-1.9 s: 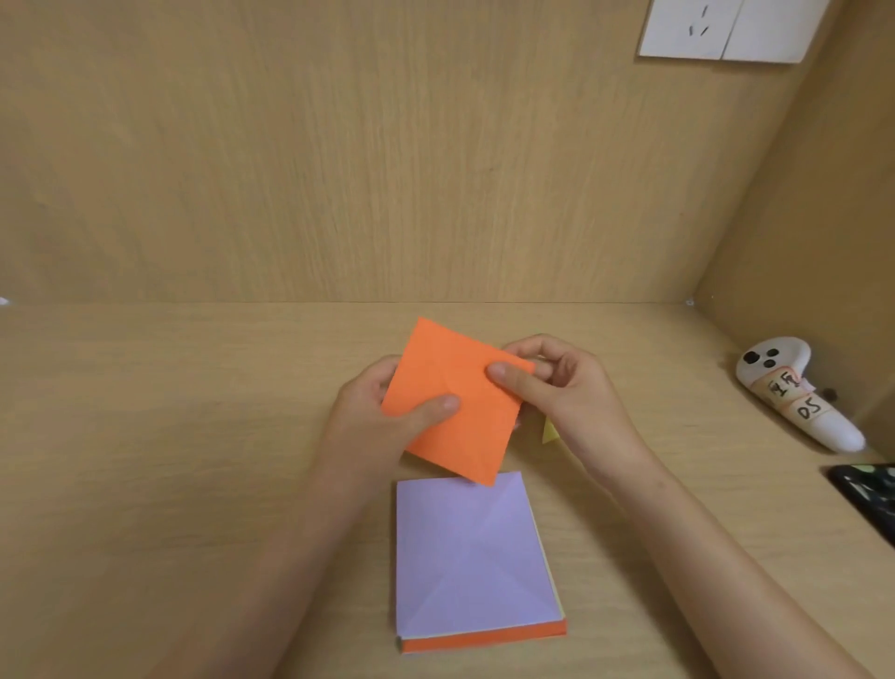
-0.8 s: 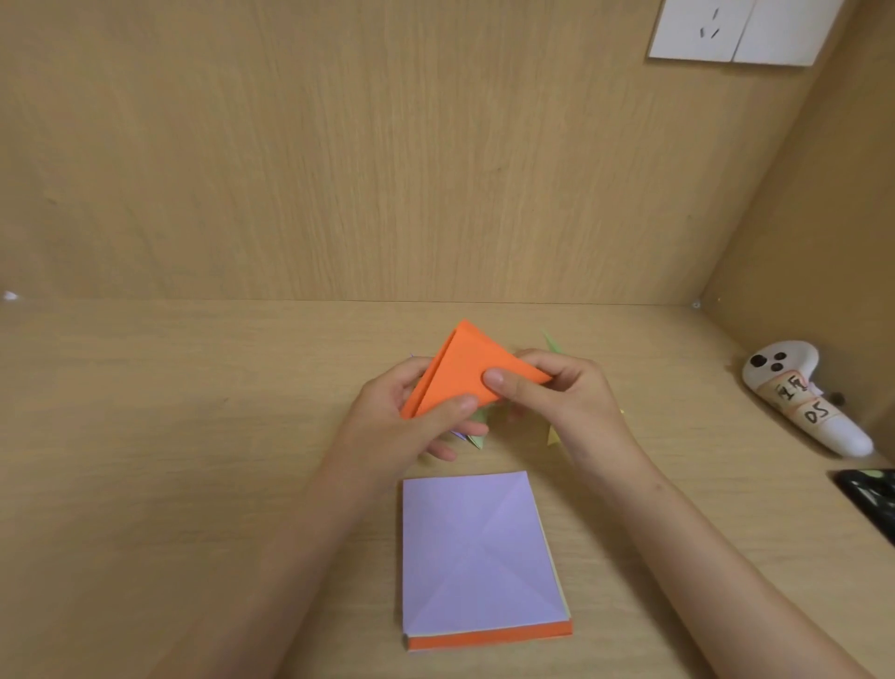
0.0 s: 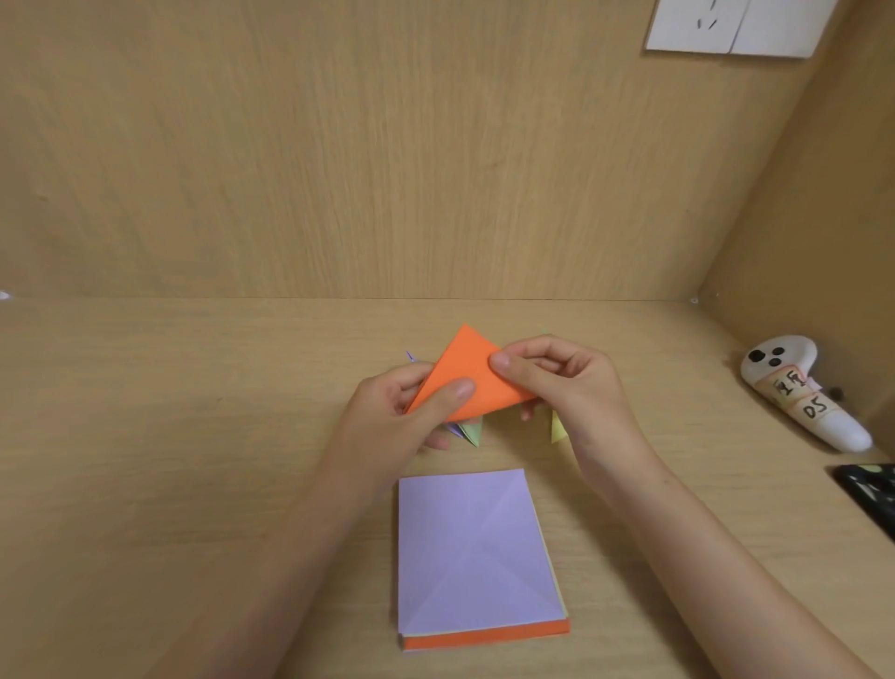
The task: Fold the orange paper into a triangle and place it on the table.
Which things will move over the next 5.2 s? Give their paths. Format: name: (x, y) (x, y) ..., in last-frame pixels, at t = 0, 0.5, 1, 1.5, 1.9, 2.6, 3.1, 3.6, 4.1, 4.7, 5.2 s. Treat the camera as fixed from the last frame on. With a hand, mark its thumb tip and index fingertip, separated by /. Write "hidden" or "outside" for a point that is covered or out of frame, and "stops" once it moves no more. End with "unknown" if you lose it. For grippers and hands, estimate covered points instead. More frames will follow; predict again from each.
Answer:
orange paper: (471, 381) (453, 402) (450, 377) (458, 381) (451, 374) (451, 371) (437, 393) (401, 368) (374, 358) (440, 391) (455, 375)
left hand: (467, 382)/(477, 379) (446, 361)/(442, 349) (425, 351)/(427, 343) (430, 353)/(428, 346) (421, 349)/(417, 352) (420, 350)/(409, 365) (464, 383)/(442, 334) (426, 351)/(387, 306) (387, 329)/(348, 294) (471, 380)/(441, 329) (483, 418)/(462, 366)
right hand: (493, 361)/(498, 364) (477, 374)/(483, 377) (462, 388)/(449, 385) (458, 391)/(458, 399) (464, 380)/(461, 402) (465, 378)/(466, 399) (454, 400)/(454, 417) (436, 422)/(439, 432) (449, 442)/(452, 455) (464, 398)/(465, 401) (477, 380)/(479, 383)

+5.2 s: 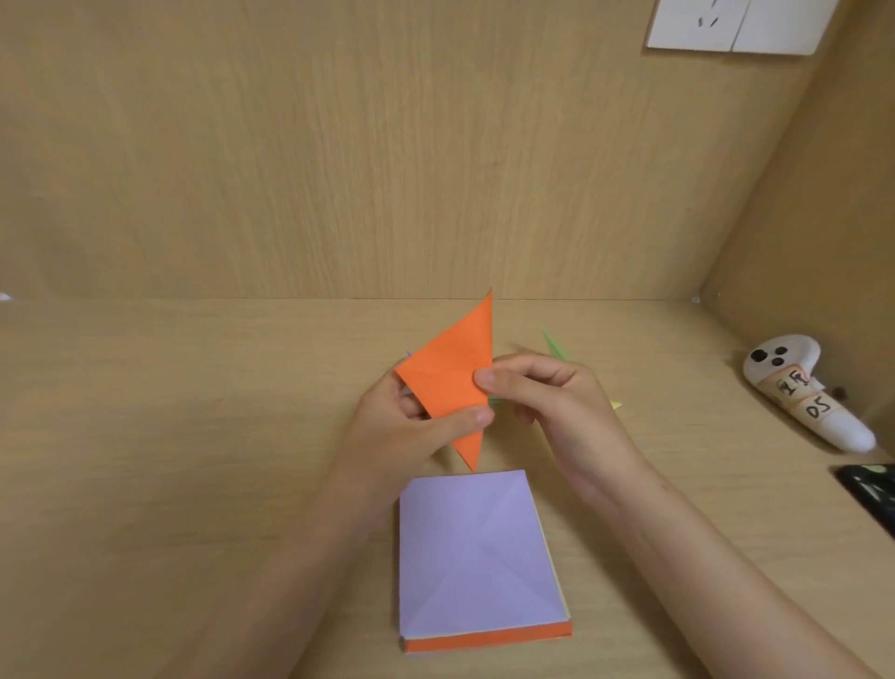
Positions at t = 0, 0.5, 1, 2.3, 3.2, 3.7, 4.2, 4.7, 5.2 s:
orange paper: (456, 375) (471, 390) (465, 393) (476, 352) (457, 391) (467, 395) (475, 396) (470, 392) (451, 421)
left hand: (484, 418)/(463, 367) (499, 439)/(473, 385) (498, 445)/(477, 393) (449, 378)/(479, 380) (434, 357)/(431, 339) (445, 366)/(440, 351) (450, 372)/(446, 367) (436, 369)/(435, 365) (447, 375)/(452, 380)
right hand: (478, 380)/(480, 384) (508, 351)/(504, 361) (549, 315)/(540, 328) (503, 360)/(493, 357) (467, 393)/(455, 383) (468, 386)/(473, 392) (489, 362)/(475, 379) (484, 371)/(477, 383) (458, 394)/(455, 413)

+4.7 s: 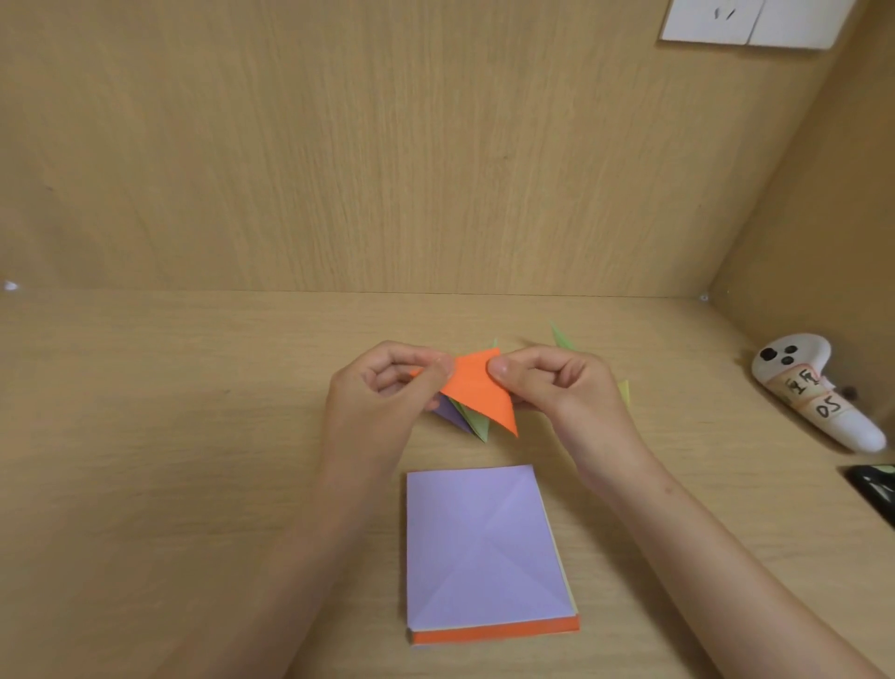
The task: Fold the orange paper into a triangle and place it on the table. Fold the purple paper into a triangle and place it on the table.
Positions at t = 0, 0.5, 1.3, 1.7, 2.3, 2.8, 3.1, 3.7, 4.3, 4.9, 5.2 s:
orange paper: (480, 386) (461, 415) (381, 363) (370, 396) (325, 392) stops
purple paper: (482, 546) (482, 546) (482, 546) (486, 547) (482, 505) (478, 411) (443, 395) (468, 361) (479, 368) (467, 389) (458, 397)
left hand: (445, 363)/(443, 359) (456, 369)/(461, 374) (361, 328)/(369, 337) (356, 359)/(362, 364) (391, 328)/(414, 331) (464, 386)/(458, 355) (428, 363)/(425, 344) (425, 356)/(437, 356) (469, 380)/(468, 338) (461, 367)/(461, 335) (457, 362)/(447, 347)
right hand: (493, 365)/(486, 377) (466, 388)/(463, 407) (463, 402)/(478, 433) (445, 513)/(455, 468) (450, 448)/(470, 435) (501, 356)/(507, 345) (527, 413)/(444, 388) (489, 374)/(481, 381) (494, 366)/(500, 360) (488, 376)/(489, 357) (480, 383)/(483, 359)

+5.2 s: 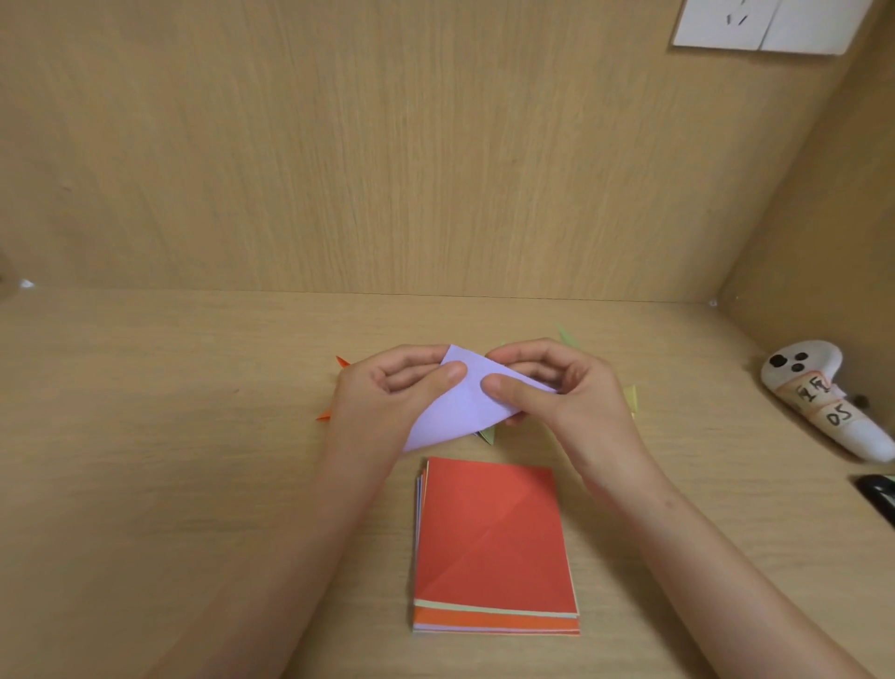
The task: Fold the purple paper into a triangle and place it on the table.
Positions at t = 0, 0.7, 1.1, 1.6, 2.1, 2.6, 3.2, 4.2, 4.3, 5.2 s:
purple paper: (466, 399) (471, 377) (467, 372) (452, 386) (395, 353) (455, 394) (468, 384) (481, 392) (473, 385) (459, 374)
left hand: (464, 364)/(456, 350) (453, 359)/(449, 349) (451, 361)/(447, 346) (466, 370)/(451, 334) (406, 328)/(383, 302) (474, 383)/(453, 324) (491, 419)/(454, 334) (508, 433)/(478, 351) (500, 424)/(468, 344) (440, 350)/(457, 370)
right hand: (488, 386)/(491, 362) (476, 386)/(485, 406) (478, 383)/(481, 397) (468, 403)/(467, 414) (455, 449)/(458, 458) (478, 393)/(477, 403) (499, 371)/(496, 373) (587, 318)/(582, 324) (562, 320)/(542, 331) (508, 374)/(479, 336)

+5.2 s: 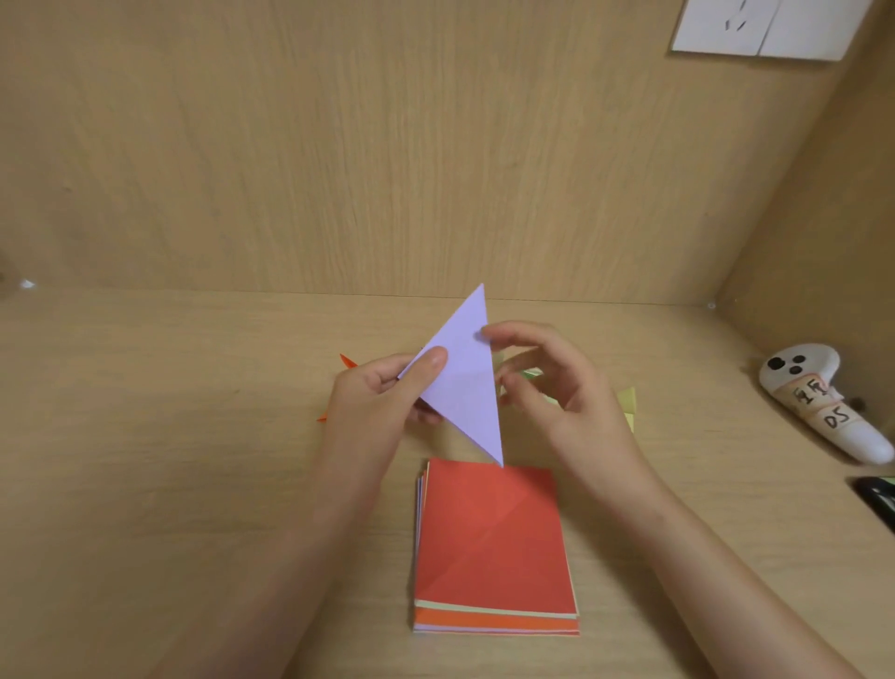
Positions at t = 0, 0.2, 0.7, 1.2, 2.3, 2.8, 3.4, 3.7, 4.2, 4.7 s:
purple paper: (460, 375) (468, 373) (487, 370) (482, 346) (482, 385) (487, 387) (484, 382) (479, 381) (489, 401) (477, 391)
left hand: (441, 352)/(457, 371) (444, 353)/(461, 380) (469, 369)/(474, 354) (456, 365)/(479, 359) (458, 354)/(458, 337) (461, 354)/(459, 329) (458, 349)/(459, 337) (451, 350)/(456, 337) (475, 372)/(468, 339) (459, 358)/(450, 339)
right hand: (508, 376)/(480, 338) (492, 383)/(468, 375) (513, 354)/(508, 316) (499, 368)/(497, 365) (489, 377)/(481, 378) (493, 373)/(482, 377) (509, 363)/(492, 370) (489, 364)/(482, 370) (486, 383)/(484, 382) (503, 361)/(500, 364)

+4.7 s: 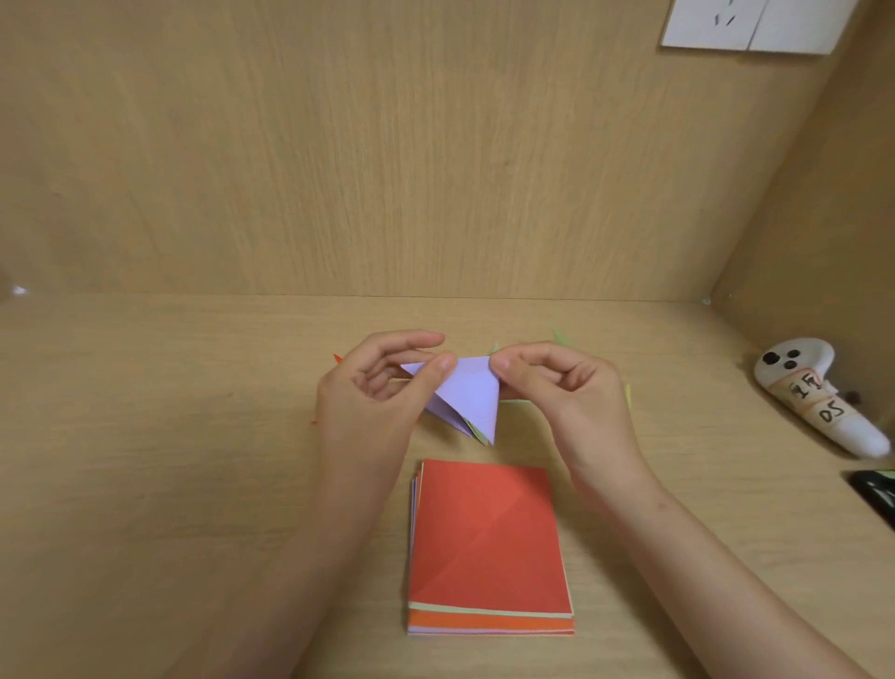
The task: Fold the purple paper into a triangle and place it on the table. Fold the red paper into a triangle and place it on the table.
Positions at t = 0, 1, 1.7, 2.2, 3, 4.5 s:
purple paper: (468, 391) (456, 421) (343, 365) (308, 406) (283, 409) (283, 409)
red paper: (488, 535) (488, 535) (488, 535) (491, 536) (474, 451) (473, 378)
left hand: (451, 358)/(441, 339) (465, 380)/(469, 379) (318, 323)/(327, 327) (299, 370)/(300, 379) (419, 348)/(437, 344) (452, 345)/(460, 349)
right hand: (496, 361)/(493, 363) (467, 388)/(472, 402) (460, 415)/(458, 431) (435, 513)/(444, 459) (483, 376)/(498, 378) (480, 381)/(483, 380)

